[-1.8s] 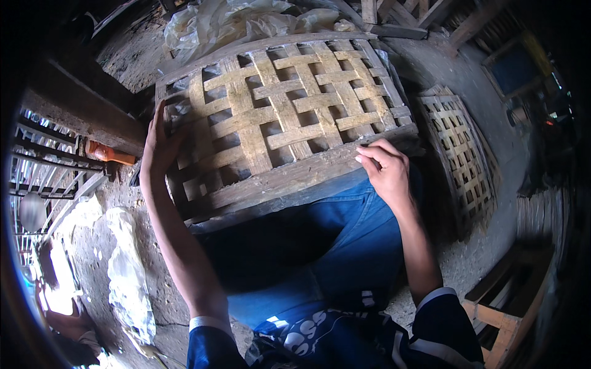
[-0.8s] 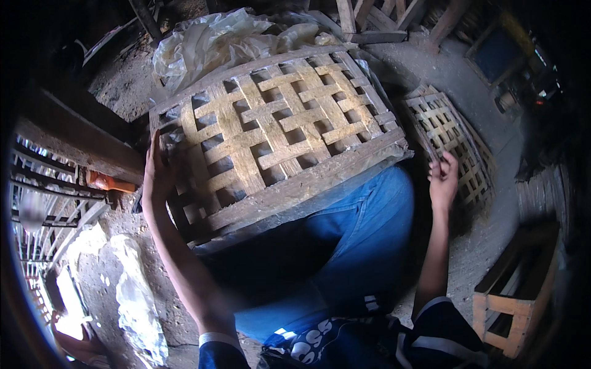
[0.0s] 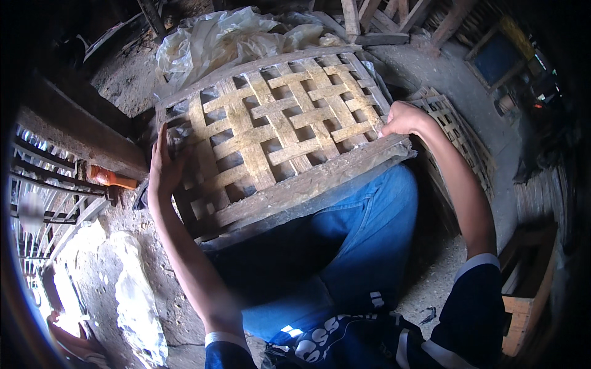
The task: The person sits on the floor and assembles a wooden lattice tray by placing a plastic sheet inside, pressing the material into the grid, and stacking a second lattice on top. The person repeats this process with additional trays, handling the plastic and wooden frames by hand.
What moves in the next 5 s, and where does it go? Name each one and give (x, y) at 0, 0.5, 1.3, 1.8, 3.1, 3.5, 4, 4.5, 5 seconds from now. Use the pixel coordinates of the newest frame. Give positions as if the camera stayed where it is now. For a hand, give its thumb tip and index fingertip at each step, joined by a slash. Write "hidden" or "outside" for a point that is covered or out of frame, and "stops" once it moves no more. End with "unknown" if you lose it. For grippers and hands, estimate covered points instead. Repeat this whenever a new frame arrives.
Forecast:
left hand: (189, 148)/(165, 121) (190, 146)/(166, 120) (194, 147)/(167, 119) (195, 145)/(167, 119) (185, 150)/(162, 123) (195, 149)/(167, 122) (233, 130)/(216, 97) (255, 142)/(237, 113) (246, 148)/(227, 120)
right hand: (383, 136)/(394, 128) (388, 133)/(396, 128) (357, 149)/(370, 132) (362, 144)/(365, 132) (389, 90)/(396, 82) (385, 71)/(394, 67) (239, 152)/(237, 117) (402, 87)/(414, 74) (312, 116)/(313, 91)

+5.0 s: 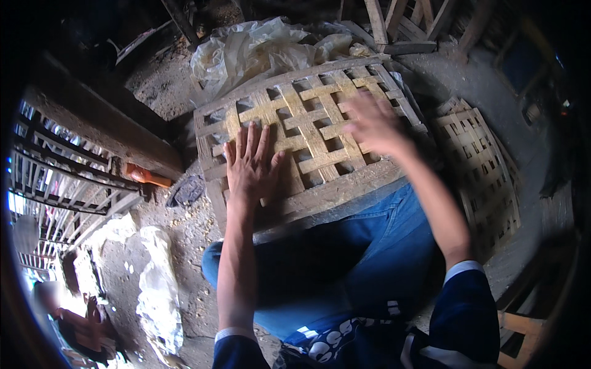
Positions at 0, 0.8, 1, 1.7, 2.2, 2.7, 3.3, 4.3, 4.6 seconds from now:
left hand: (282, 154)/(265, 127) (281, 154)/(266, 127) (278, 154)/(264, 126) (289, 114)/(271, 90) (155, 180)/(149, 167) (211, 166)/(202, 143) (220, 164)/(211, 143) (306, 150)/(292, 126) (298, 149)/(293, 127)
right hand: (346, 126)/(347, 102) (330, 127)/(332, 98) (331, 126)/(334, 98) (329, 110)/(330, 80) (425, 102)/(436, 87) (397, 113)/(403, 95) (390, 121)/(395, 100) (389, 129)/(397, 97) (320, 175)/(322, 135)

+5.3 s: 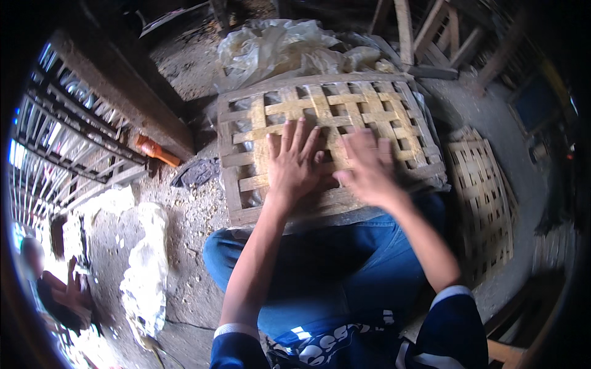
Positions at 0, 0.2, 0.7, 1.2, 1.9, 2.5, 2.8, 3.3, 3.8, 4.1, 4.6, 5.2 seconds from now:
translucent yellowish plastic sheet: hidden hidden hidden hidden (360, 54) (360, 54) (362, 58) (360, 58) (360, 32) (345, 44) (360, 4) (352, 121)
left hand: (321, 154)/(315, 126) (326, 152)/(320, 126) (326, 155)/(317, 127) (324, 156)/(317, 130) (330, 161)/(324, 132) (330, 163)/(322, 135) (335, 167)/(328, 138) (331, 167)/(324, 139) (331, 164)/(325, 137) (333, 162)/(327, 136) (330, 158)/(319, 132) (330, 151)/(314, 118)
right hand: (339, 172)/(344, 137) (442, 154)/(457, 137) (326, 177)/(326, 138) (449, 138)/(456, 129) (383, 142)/(384, 117) (362, 98)/(364, 76) (367, 71)/(370, 67) (368, 69)/(370, 68) (365, 10)/(366, 8) (350, 20)/(352, 16) outside (376, 92)/(381, 82)

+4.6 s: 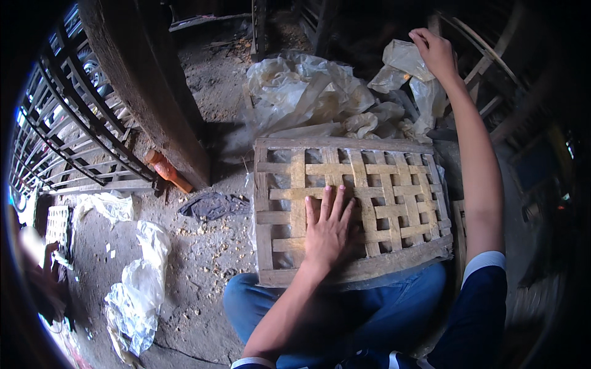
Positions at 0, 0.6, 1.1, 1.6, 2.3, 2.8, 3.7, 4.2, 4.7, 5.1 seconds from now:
translucent yellowish plastic sheet: (411, 74) (390, 202) (395, 235) (403, 250) (387, 255) (372, 238) (364, 229) (358, 223) (356, 221) (351, 211)
left hand: (354, 224)/(349, 197) (363, 223)/(351, 186) (354, 224)/(361, 214) (346, 258)/(367, 238) (338, 236)/(343, 234) (310, 201)/(317, 202) (277, 193)/(279, 186) (280, 191)/(269, 175) (269, 193)/(260, 179) (263, 202)/(255, 186)
right hand: (411, 34)/(414, 31) (418, 180)/(424, 170) (424, 197)/(427, 183) (439, 229)/(437, 213) (419, 240)/(413, 230) (409, 235)/(402, 225) (409, 229)/(406, 220) (415, 222)/(415, 202) (425, 185)/(426, 180) (425, 174)/(429, 175)

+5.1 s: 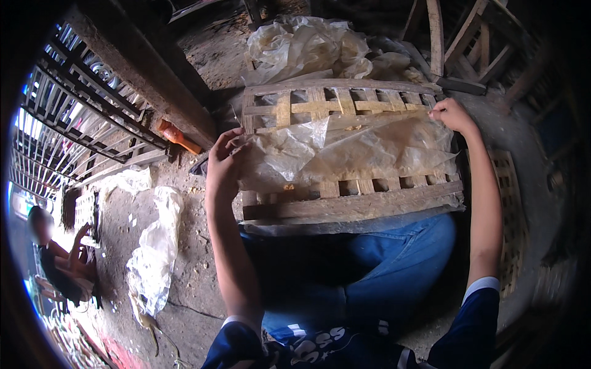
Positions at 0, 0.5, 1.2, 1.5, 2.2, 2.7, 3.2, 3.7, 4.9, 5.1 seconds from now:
translucent yellowish plastic sheet: (344, 149) (347, 147) (345, 136) (347, 136) (341, 123) (334, 121) (343, 123) (344, 120) (347, 143) (346, 149)
left hand: (249, 143)/(243, 130) (281, 164)/(272, 125) (259, 126)/(255, 129) (261, 116)/(259, 122) (255, 99)/(256, 104) (245, 85)/(243, 89) (242, 75)/(231, 67) (237, 165)/(246, 145) (232, 179)/(235, 172) (228, 189)/(234, 177)
right hand: (431, 115)/(436, 116) (421, 107)/(426, 105) (429, 109)/(433, 109) (434, 103)/(438, 96) (357, 162)/(356, 156) (353, 166)/(355, 158) (364, 162)/(363, 151) (445, 153)/(444, 138) (454, 173)/(455, 169) (451, 189)/(450, 181)

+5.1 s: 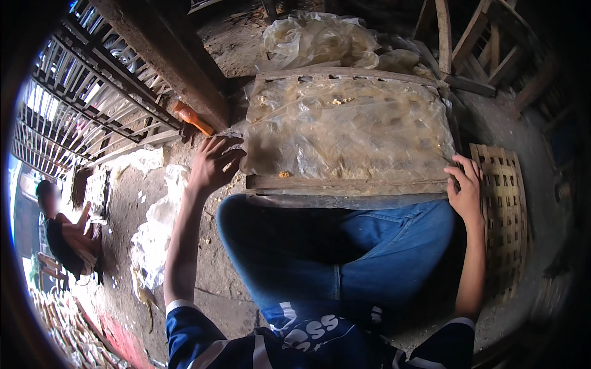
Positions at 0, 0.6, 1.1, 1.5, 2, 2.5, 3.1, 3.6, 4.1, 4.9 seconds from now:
translucent yellowish plastic sheet: (347, 129) (345, 130) (350, 129) (363, 119) (366, 133) (350, 134) (353, 138) (347, 135) (343, 134) (353, 134)
left hand: (236, 162)/(242, 151) (277, 191)/(292, 175) (230, 181)/(237, 176) (248, 126)/(253, 107) (342, 121)/(328, 93) (325, 121)/(313, 95) (326, 122)/(315, 96) (330, 121)/(317, 95) (201, 125)/(199, 123) (231, 107)/(221, 96)
right hand: (452, 178)/(451, 169) (380, 170)/(379, 150) (379, 171)/(380, 151) (327, 126)/(329, 102) (471, 131)/(485, 131) (359, 112)/(367, 92) (360, 129)/(365, 106) (426, 119)/(437, 102) (373, 126)/(380, 103) (382, 127)/(389, 104)

